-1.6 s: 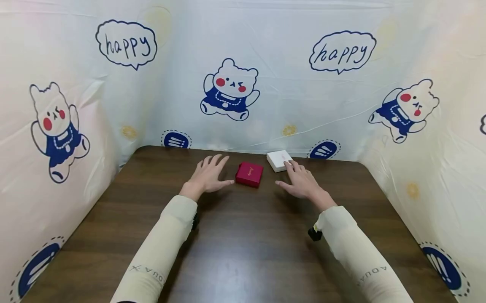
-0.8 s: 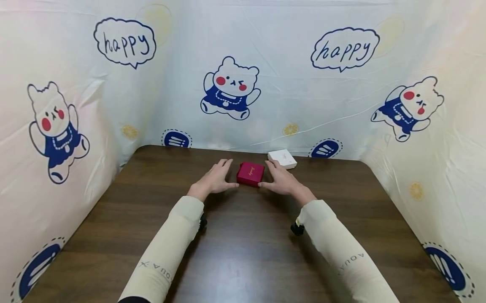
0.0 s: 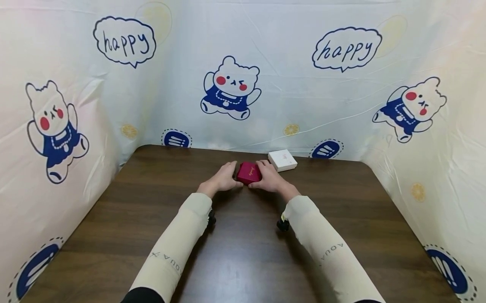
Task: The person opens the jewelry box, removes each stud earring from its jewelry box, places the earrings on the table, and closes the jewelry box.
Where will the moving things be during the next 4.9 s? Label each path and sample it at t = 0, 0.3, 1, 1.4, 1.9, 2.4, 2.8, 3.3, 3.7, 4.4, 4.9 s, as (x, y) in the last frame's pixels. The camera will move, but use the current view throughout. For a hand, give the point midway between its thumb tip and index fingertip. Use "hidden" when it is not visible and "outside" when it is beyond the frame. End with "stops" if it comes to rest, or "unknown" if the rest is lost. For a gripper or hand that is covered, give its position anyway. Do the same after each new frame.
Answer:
red jewelry box lid: (249, 172) (249, 172) (251, 175) (251, 178) (253, 185) stops
red jewelry box base with black insert: (245, 181) (246, 181) (247, 184) (247, 188) (248, 194) stops
left hand: (233, 172) (237, 174) (239, 175) (238, 177) (238, 183) (238, 187) stops
right hand: (245, 173) (245, 174) (246, 177) (246, 180) (246, 187) stops

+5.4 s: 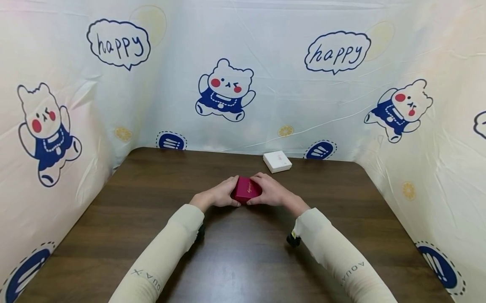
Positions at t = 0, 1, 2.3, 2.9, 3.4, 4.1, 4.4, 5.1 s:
red jewelry box lid: (248, 189) (251, 187) (256, 188) (261, 189) (264, 188) (271, 186) (275, 188) (283, 188)
right hand: (241, 191) (243, 189) (249, 191) (253, 192) (257, 191) (265, 189) (269, 190) (277, 190)

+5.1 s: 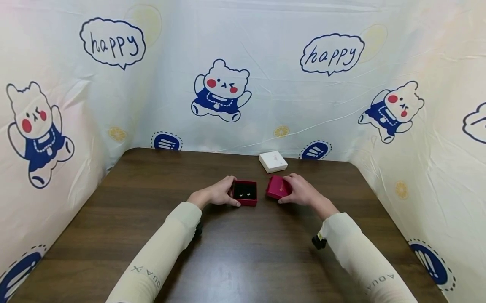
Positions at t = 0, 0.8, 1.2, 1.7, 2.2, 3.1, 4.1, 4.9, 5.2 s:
red jewelry box lid: (279, 188) (287, 189) (288, 189) (289, 190) stops
right hand: (274, 190) (282, 191) (283, 190) (283, 192) (284, 192) (283, 192) (270, 193) (251, 189) (245, 191)

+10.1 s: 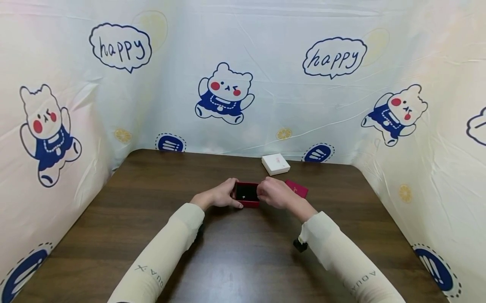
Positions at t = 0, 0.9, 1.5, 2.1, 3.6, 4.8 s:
small stud earring: (257, 195) (258, 200) (252, 211) (250, 220) (252, 224) (252, 224)
right hand: (252, 199) (251, 203) (247, 215) (243, 222) (246, 208) (240, 197)

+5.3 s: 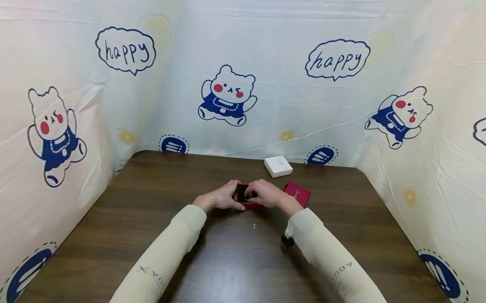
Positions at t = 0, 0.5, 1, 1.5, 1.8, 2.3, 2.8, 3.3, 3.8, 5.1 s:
small stud earring: (246, 199) (245, 198) (245, 198) (246, 197) (246, 197) (248, 198) (252, 197) (256, 198) (259, 197) (261, 204)
right hand: (239, 199) (238, 200) (238, 200) (239, 200) (240, 199) (242, 200) (247, 200) (249, 200) (252, 200) (256, 207)

